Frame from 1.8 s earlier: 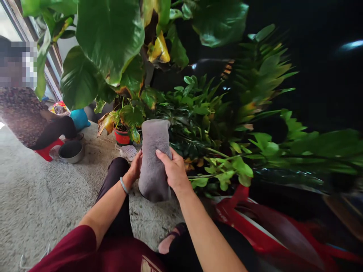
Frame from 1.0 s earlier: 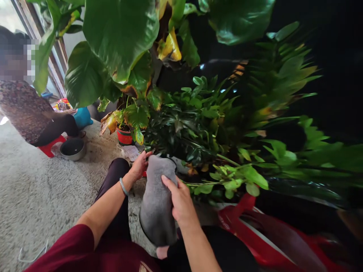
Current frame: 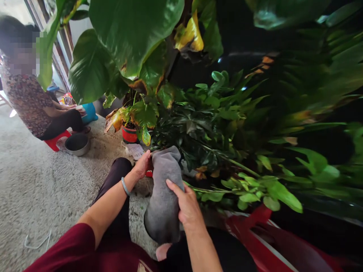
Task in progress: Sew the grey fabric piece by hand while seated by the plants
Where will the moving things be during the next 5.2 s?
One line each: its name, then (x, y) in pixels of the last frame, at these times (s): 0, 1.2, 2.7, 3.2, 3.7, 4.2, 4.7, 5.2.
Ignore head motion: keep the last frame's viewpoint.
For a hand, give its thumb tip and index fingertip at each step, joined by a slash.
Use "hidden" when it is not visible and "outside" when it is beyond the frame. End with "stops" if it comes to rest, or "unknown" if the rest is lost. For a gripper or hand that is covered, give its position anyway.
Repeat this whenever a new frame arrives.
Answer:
grey cloth: (164, 195) (184, 171) (178, 166) (178, 163) (168, 154) (166, 162) (172, 172) (170, 182)
right hand: (168, 178)/(168, 176) (185, 168)/(187, 164) (185, 160)/(184, 156) (180, 163)/(177, 159) (170, 153)/(168, 149) (167, 157)/(166, 153) (176, 163)/(174, 160) (173, 168)/(171, 165)

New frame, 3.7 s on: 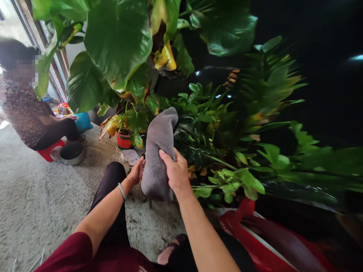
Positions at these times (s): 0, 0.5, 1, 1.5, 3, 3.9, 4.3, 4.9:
grey cloth: (158, 154) (158, 162) (163, 171) (162, 181) (191, 177) (196, 180) (196, 201) (185, 164)
left hand: (144, 157)/(152, 160) (139, 155)/(150, 158) (140, 155)/(152, 159) (140, 156)/(152, 160) (154, 156)/(151, 148) (156, 151)/(156, 149) (155, 154)/(155, 151) (153, 156)/(153, 152)
right hand: (159, 153)/(158, 150) (158, 157)/(157, 154) (166, 162)/(164, 160) (164, 167)/(162, 165) (200, 171)/(193, 167) (204, 169)/(193, 163) (200, 176)/(190, 171) (194, 164)/(189, 161)

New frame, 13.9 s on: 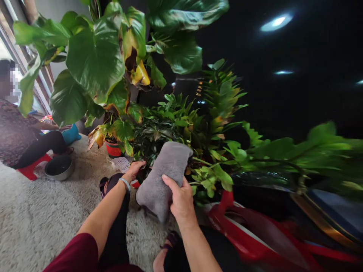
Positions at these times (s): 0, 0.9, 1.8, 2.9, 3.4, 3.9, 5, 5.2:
grey cloth: (163, 180) (153, 211) (151, 212) (149, 217) (147, 206) (146, 202) (149, 222) (154, 213)
right hand: (161, 177)/(166, 174) (157, 188)/(158, 186) (147, 188)/(148, 185) (146, 194)/(148, 189) (144, 187)/(146, 182) (143, 186)/(145, 182) (148, 200)/(148, 195) (156, 193)/(157, 190)

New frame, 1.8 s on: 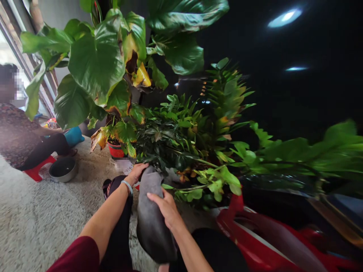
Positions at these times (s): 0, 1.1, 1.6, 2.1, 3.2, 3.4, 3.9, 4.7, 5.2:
grey cloth: (154, 215) (152, 221) (150, 209) (149, 205) (152, 225) (157, 216) (157, 216) (163, 195) (158, 222)
right hand: (150, 191)/(151, 187) (149, 196)/(151, 192) (146, 189)/(148, 184) (146, 188)/(148, 184) (151, 202)/(151, 198) (159, 196)/(160, 192) (158, 196)/(159, 193) (170, 179)/(172, 177) (153, 195)/(154, 189)

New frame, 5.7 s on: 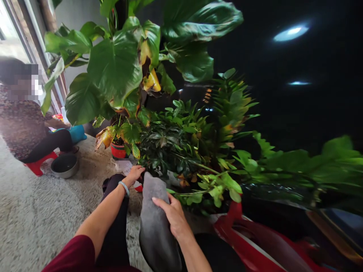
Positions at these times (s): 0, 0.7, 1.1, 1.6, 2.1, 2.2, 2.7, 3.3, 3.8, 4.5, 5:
grey cloth: (157, 222) (158, 209) (151, 220) (154, 221) (154, 215) (159, 208) (161, 208) (163, 207) (158, 214) (158, 209) (155, 210)
right hand: (154, 195)/(154, 191) (160, 190)/(161, 187) (151, 197)/(152, 193) (157, 199)/(158, 196) (153, 195)/(153, 191) (161, 187)/(162, 185) (163, 189)/(164, 186) (166, 190)/(168, 187) (163, 194)/(164, 193) (159, 197)/(160, 194) (156, 196)/(158, 193)

